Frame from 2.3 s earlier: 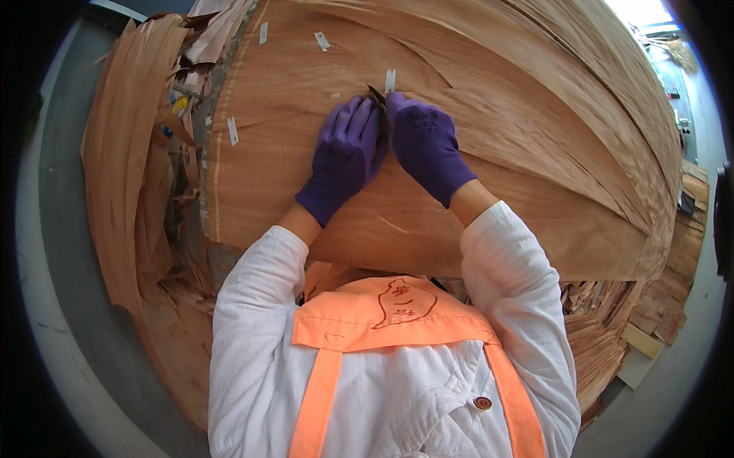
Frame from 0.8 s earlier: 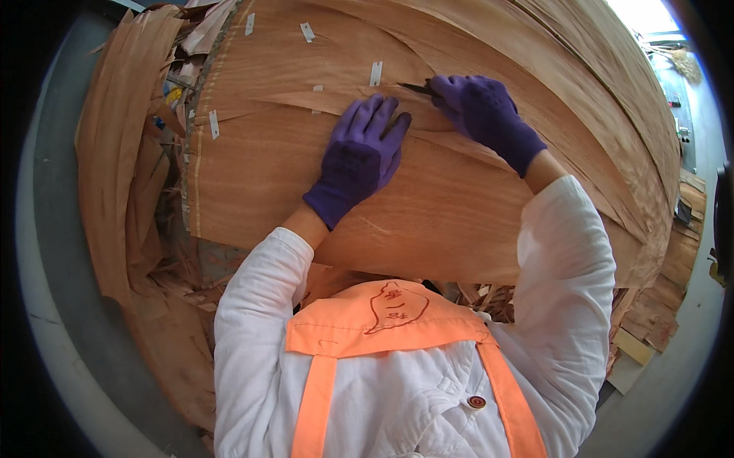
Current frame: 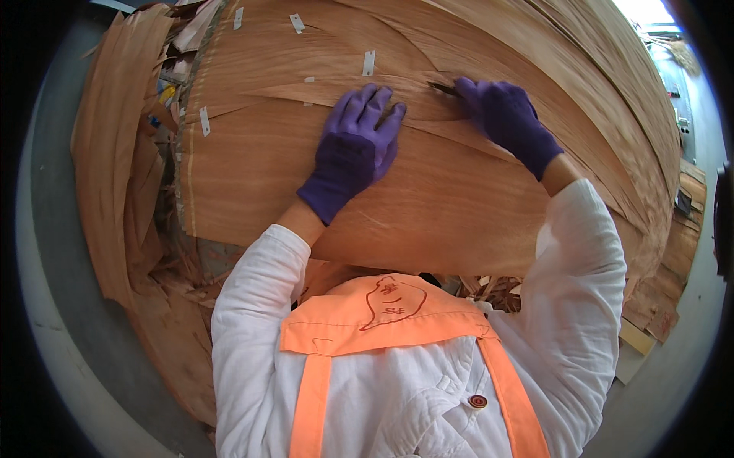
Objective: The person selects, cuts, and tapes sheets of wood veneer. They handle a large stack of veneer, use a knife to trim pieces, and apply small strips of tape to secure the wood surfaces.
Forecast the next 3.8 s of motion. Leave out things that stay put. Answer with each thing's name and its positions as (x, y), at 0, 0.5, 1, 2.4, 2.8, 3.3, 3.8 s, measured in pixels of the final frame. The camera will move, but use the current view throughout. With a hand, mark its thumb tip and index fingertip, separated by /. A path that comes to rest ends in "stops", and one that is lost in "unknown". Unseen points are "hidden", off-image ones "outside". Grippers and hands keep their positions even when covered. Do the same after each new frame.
wooden-handled knife: (451, 92) (475, 111) (513, 148) (518, 71) (400, 78) (419, 104) (419, 104)
left hand: (389, 132)/(400, 105) (390, 132)/(400, 106) (391, 131)/(404, 105) (383, 125)/(392, 101) (381, 132)/(392, 105) (391, 129)/(400, 101) outside
right hand: (468, 101)/(469, 91) (500, 124)/(493, 110) (524, 158)/(527, 147) (510, 79)/(506, 68) (408, 109)/(412, 88) (664, 63)/(664, 39) unknown

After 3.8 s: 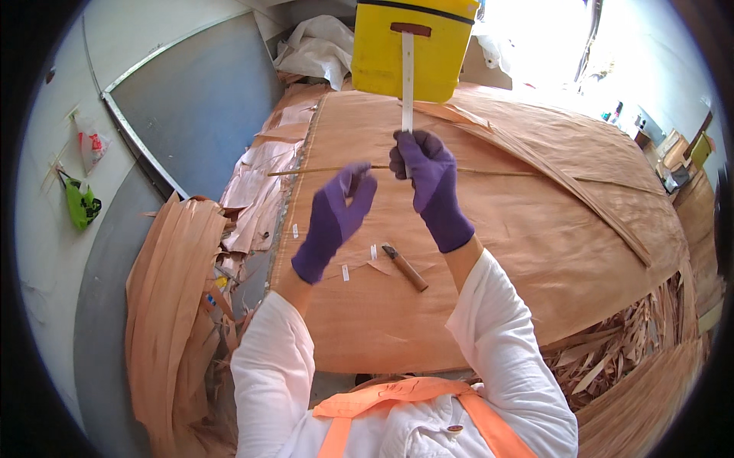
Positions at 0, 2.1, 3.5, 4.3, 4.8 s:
white perforated tape strip: (407, 97) (378, 289) (443, 273) (488, 270) (431, 275)
left hand: (372, 181)/(366, 168) (372, 265)/(376, 257) (436, 278)/(438, 259) (419, 275)/(421, 262) (401, 288)/(398, 278)
right hand: (405, 135)/(399, 140) (378, 295)/(376, 288) (446, 268)/(444, 274) (495, 273)/(491, 275) (438, 281)/(434, 274)

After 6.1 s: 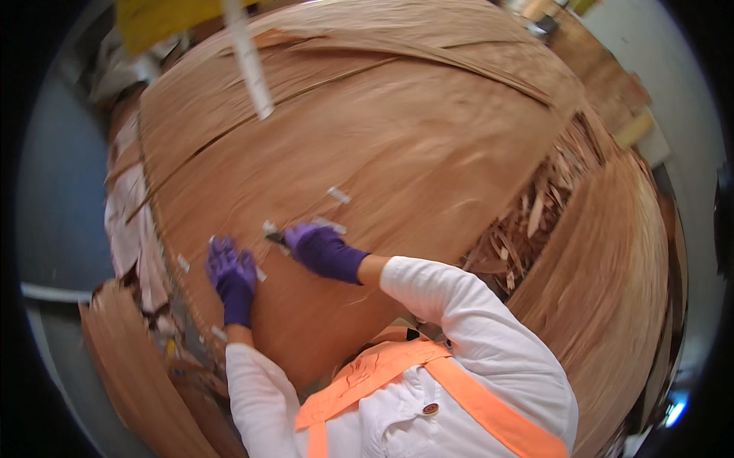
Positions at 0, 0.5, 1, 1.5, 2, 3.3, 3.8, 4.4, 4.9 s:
wooden-handled knife: (289, 242) (416, 245) (540, 254) (551, 268) hidden hidden (595, 152) (601, 125) (575, 85)
long folded veneer strip: (401, 50) (401, 50) (401, 50) (401, 50) (451, 74) (511, 38) (518, 45) (534, 61) (538, 54)
left hand: (244, 253)/(226, 238) (241, 254)/(223, 239) (302, 203)/(285, 182) (434, 93)/(428, 70) (471, 81)/(470, 68) (531, 37)/(530, 36) (538, 51)/(536, 48) (549, 62)/(547, 60) (550, 55)/(547, 52)
right hand: (295, 247)/(297, 237) (412, 249)/(395, 240) (536, 257)/(528, 257) (547, 267)/(541, 269) (548, 286)/(548, 289) (595, 178)/(595, 183) (594, 153)/(593, 156) (599, 127)/(598, 127) (591, 111)/(591, 112)

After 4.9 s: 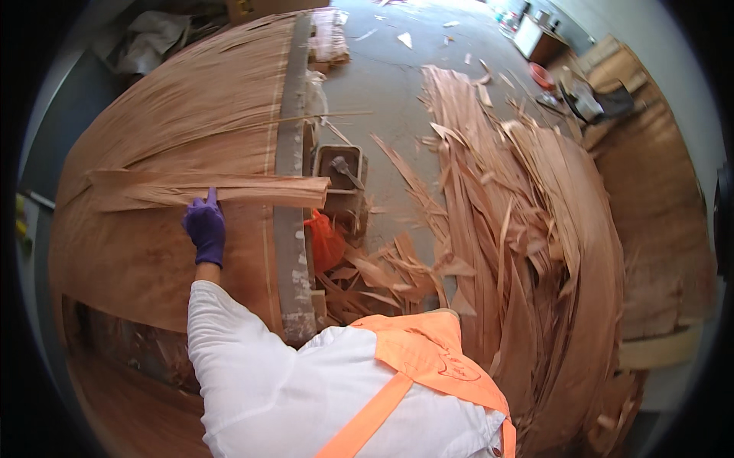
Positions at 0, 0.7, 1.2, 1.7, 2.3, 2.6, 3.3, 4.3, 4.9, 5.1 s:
wooden-handled knife: (471, 302) (513, 130) (458, 62) (418, 26) (347, 11) (316, 8) (195, 31) (184, 59) (193, 60) (191, 64)
long folded veneer strip: (206, 190) (205, 162) (243, 55) (242, 63) (238, 35) (233, 32) (219, 29) (216, 27) (218, 28) (221, 31)
left hand: (210, 204)/(210, 193) (201, 189)/(192, 185) (223, 67)/(211, 63) (230, 66)/(222, 69) (226, 41)/(220, 42) (236, 43)/(230, 44) (250, 39)/(242, 44) (249, 29)/(244, 29) (247, 34)/(243, 35) (246, 37)/(241, 38)
right hand: (480, 377)/(479, 379) (510, 133)/(508, 137) (489, 108)/(490, 112) (419, 29)/(419, 30) (370, 14)/(372, 14) (316, 11)/(317, 12) (199, 30)/(195, 33) (184, 59)/(181, 62) (193, 59)/(190, 62) (191, 63)/(188, 66)

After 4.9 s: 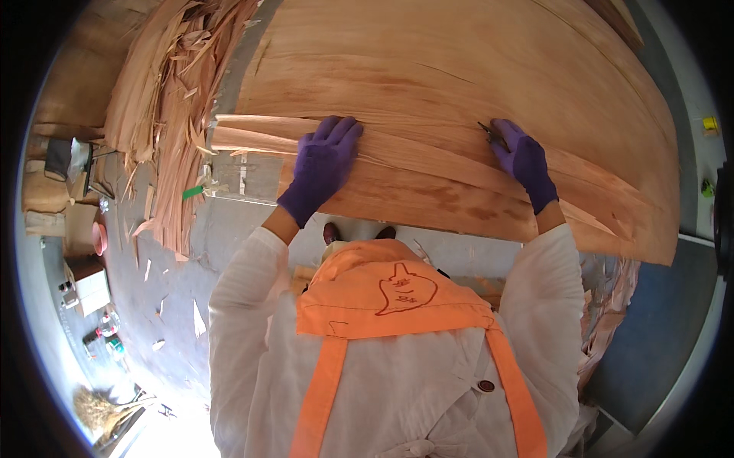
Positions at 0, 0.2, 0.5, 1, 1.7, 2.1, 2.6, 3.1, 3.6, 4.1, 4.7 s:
wooden-handled knife: (493, 134) (497, 135) (499, 133) (526, 116) (522, 133) (523, 136) (522, 143) (522, 144) (523, 145) (525, 144) (349, 119)
long folded veneer strip: (434, 160) (427, 159) (431, 166) (429, 132) (417, 157) (415, 156) (405, 156) (407, 157) (408, 157) (406, 165) (378, 172)
left hand: (351, 151)/(358, 128) (356, 150)/(364, 126) (358, 152)/(364, 134) (359, 160)/(367, 144) (369, 206)/(374, 193) (363, 209)/(368, 193) (358, 212)/(362, 198) (343, 185)/(331, 160) (329, 174)/(300, 143) (325, 175)/(296, 143) (318, 174)/(297, 142)
right hand: (496, 142)/(497, 123) (499, 141)/(502, 131) (500, 138)/(504, 130) (522, 120)/(527, 119) (516, 135)/(520, 130) (518, 138)/(522, 133) (518, 146)/(522, 143) (517, 147)/(520, 141) (518, 148)/(521, 143) (520, 146)/(523, 139) (350, 127)/(354, 110)

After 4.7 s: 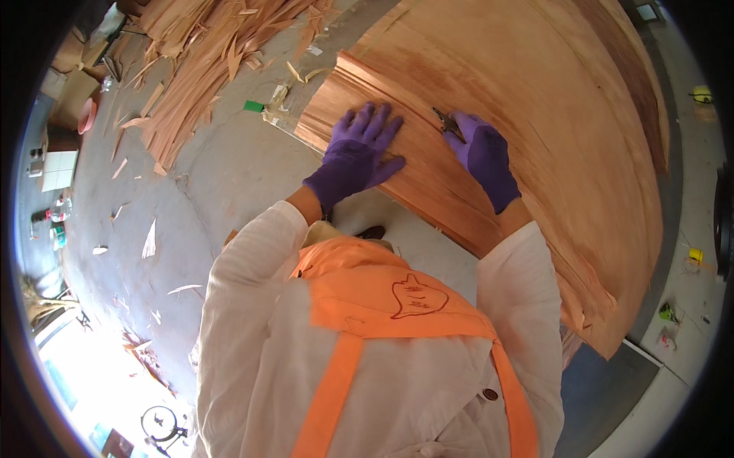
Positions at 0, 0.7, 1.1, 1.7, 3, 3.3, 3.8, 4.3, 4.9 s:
wooden-handled knife: (451, 125) (463, 117) (485, 112) (386, 73) (359, 82) (356, 82) (397, 110) (424, 149) (429, 161)
left hand: (398, 158)/(396, 118) (385, 142)/(393, 116) (385, 142)/(383, 106) (389, 142)/(382, 104) (389, 144)/(366, 100) (389, 145)/(363, 99) (386, 145)/(371, 100) (389, 145)/(393, 113) (393, 150)/(396, 117)
right hand: (450, 133)/(458, 120) (458, 126)/(466, 116) (464, 120)/(469, 105) (385, 85)/(392, 72) (376, 90)/(376, 84) (375, 88)/(373, 82) (409, 124)/(415, 117) (438, 170)/(439, 162) (442, 185)/(443, 174)

